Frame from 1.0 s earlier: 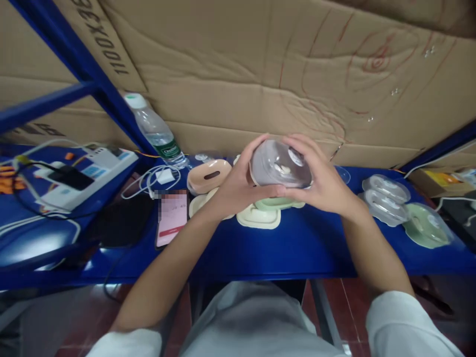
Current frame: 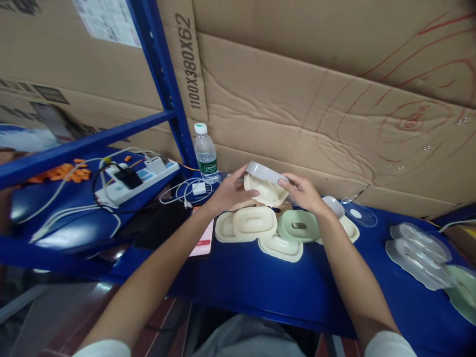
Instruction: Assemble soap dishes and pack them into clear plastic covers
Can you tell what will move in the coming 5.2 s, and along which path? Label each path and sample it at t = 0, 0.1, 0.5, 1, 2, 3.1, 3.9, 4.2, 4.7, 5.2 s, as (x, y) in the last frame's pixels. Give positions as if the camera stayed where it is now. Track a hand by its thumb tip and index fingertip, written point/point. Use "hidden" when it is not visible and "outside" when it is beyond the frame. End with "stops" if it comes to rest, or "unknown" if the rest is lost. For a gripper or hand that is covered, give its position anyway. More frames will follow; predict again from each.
gray slotted soap dish insert: (266, 175) (275, 169) (282, 190) stops
cream scalloped soap dish base: (266, 191) (264, 188) (248, 178) (248, 178) (241, 180) stops
clear plastic cover: (420, 262) (420, 262) (420, 262) (408, 281) (278, 178) (277, 179) (287, 174) (287, 173) (255, 193) (247, 194)
gray slotted soap dish insert: (418, 266) (418, 266) (418, 266) (406, 284) (277, 183) (276, 185) (285, 181) stops
cream scalloped soap dish base: hidden hidden hidden hidden (249, 291) hidden (244, 172) (241, 173) (237, 173) (236, 172)
left hand: (259, 193)/(253, 165) (257, 187)/(247, 162) (247, 189)/(243, 172) (247, 188)/(246, 180) (282, 239)/(289, 222) unknown
right hand: (278, 181)/(272, 180) (283, 178)/(278, 174) (325, 196)/(319, 183) (397, 293)/(418, 279) (274, 187)/(281, 175) (273, 190)/(273, 179) (287, 177)/(291, 165) (287, 178)/(290, 164) (260, 205)/(256, 190) (374, 225)/(388, 212)

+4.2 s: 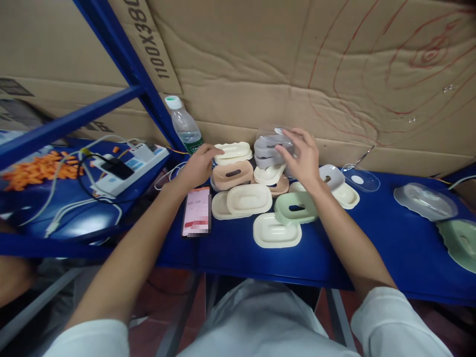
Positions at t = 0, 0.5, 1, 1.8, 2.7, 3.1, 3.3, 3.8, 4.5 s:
clear plastic cover: (277, 142) (245, 168) (234, 202) stops
clear plastic cover: (427, 199) (427, 199) (423, 198) (401, 228) (233, 152) hidden hidden hidden hidden
gray slotted soap dish insert: (425, 202) (425, 202) (423, 201) (397, 231) (214, 206) (208, 198) (201, 187) (250, 136) (227, 156)
cream scalloped soap dish base: hidden hidden hidden hidden hidden hidden (191, 209) (235, 195) (237, 187)
left hand: (212, 162)/(225, 155) (221, 166)/(232, 155) (239, 190)/(249, 174) (292, 345)/(296, 289) (211, 216)/(190, 195) (196, 210)/(183, 188) (198, 199)/(188, 182) (245, 201)/(217, 181) (245, 209)/(213, 182)
right hand: (277, 147)/(279, 131) (251, 180)/(245, 165) (374, 187)/(392, 172) (383, 236)/(398, 214) (228, 157)/(223, 144) (208, 212)/(192, 192) (207, 187)/(203, 186) (250, 142)/(252, 141) (253, 198)/(238, 186)

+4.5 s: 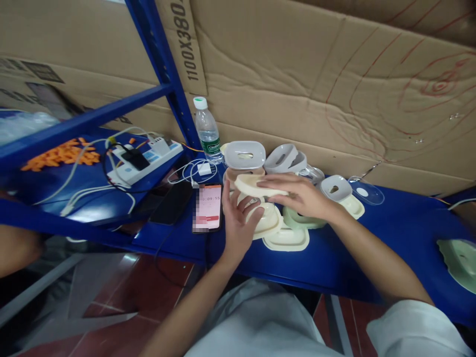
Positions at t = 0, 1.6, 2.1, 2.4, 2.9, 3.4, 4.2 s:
cream scalloped soap dish base: (261, 186) (343, 174) stops
clear plastic cover: (460, 261) hidden (364, 236) (300, 197) (280, 155) stops
green slotted soap dish insert: (458, 264) hidden (356, 235) (286, 236) (265, 228) (291, 221) (315, 161)
cream scalloped soap dish base: hidden hidden hidden (286, 258) (289, 240) (284, 242) (285, 231)
left hand: (262, 208)/(232, 180) (285, 240)/(296, 236) (338, 293)/(300, 227) (291, 257)/(258, 212) (276, 245)/(238, 210) (291, 245)/(257, 201) (300, 245)/(268, 207)

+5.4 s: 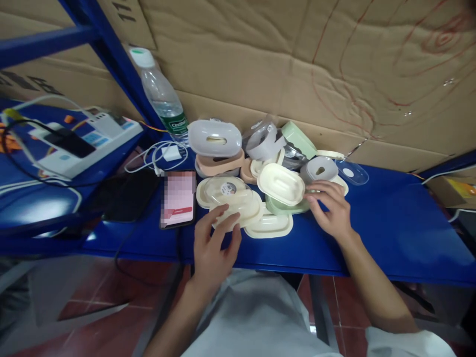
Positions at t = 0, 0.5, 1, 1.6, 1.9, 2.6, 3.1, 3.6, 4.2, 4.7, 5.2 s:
cream scalloped soap dish base: (281, 184) (281, 184) (281, 184) (281, 181) (282, 179) (274, 233) (276, 228) (274, 229) (273, 230) (286, 260) (278, 261)
green slotted soap dish insert: (287, 204) (287, 204) (287, 204) (287, 204) (287, 204) (287, 204) (287, 204) (287, 204) (292, 193) (307, 244) (303, 253)
left hand: (235, 224)/(239, 216) (268, 250)/(273, 244) (241, 222)/(251, 216) (236, 225)/(239, 222) (250, 239)/(255, 237) (253, 247)/(259, 244) (256, 247)/(261, 243) unknown
right hand: (309, 197)/(305, 200) (287, 210)/(283, 203) (356, 181)/(355, 175) (294, 203)/(289, 192) (287, 201)/(285, 192) (300, 278)/(287, 262) outside (313, 265)/(296, 236) (296, 210)/(289, 201) (316, 267)/(311, 257) (308, 282)/(298, 272)

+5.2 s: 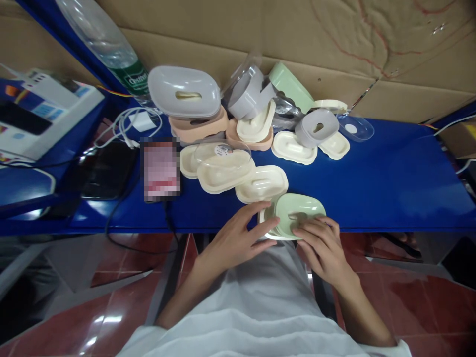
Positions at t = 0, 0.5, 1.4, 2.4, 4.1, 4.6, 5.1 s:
clear plastic cover: (355, 128) (355, 128) (387, 166) (286, 217) (404, 158) stops
cream scalloped soap dish base: (269, 223) hidden hidden hidden hidden (393, 172) (393, 172)
green slotted soap dish insert: (297, 215) (287, 220) (285, 220) (286, 220) (400, 161) stops
left hand: (275, 240)/(279, 224) (270, 241)/(271, 226) (266, 237)/(268, 222) (269, 238)/(273, 204) (225, 197)/(228, 189) stops
right hand: (302, 241)/(291, 233) (286, 244)/(274, 239) (445, 149)/(410, 160) (288, 243)/(285, 213) (396, 154)/(430, 139) unknown

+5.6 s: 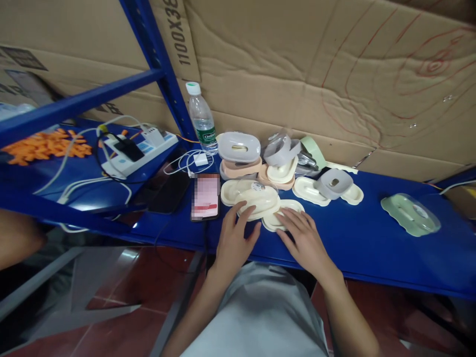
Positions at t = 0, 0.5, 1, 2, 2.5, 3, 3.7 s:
gray slotted soap dish insert: (334, 182) (334, 182) (334, 182) (305, 231) (300, 239) (302, 241) (298, 244)
clear plastic cover: (252, 191) (252, 191) (252, 191) (252, 191) (252, 191) (252, 191) (281, 203)
cream soap dish base: (283, 215) (279, 228) (281, 230) (275, 239) (273, 244) hidden hidden
cream soap dish base: (257, 202) (265, 204) (275, 206) stops
left hand: (256, 222)/(255, 208) (272, 240)/(269, 217) (271, 249)/(269, 247) (273, 250)/(277, 228) (272, 254)/(280, 234) (281, 260)/(291, 238) (285, 266)/(282, 244)
right hand: (280, 230)/(274, 216) (279, 213)/(276, 193) (288, 210)/(288, 191) (284, 253)/(287, 227) (287, 266)/(281, 239) (289, 267)/(281, 241) (292, 215)/(287, 192)

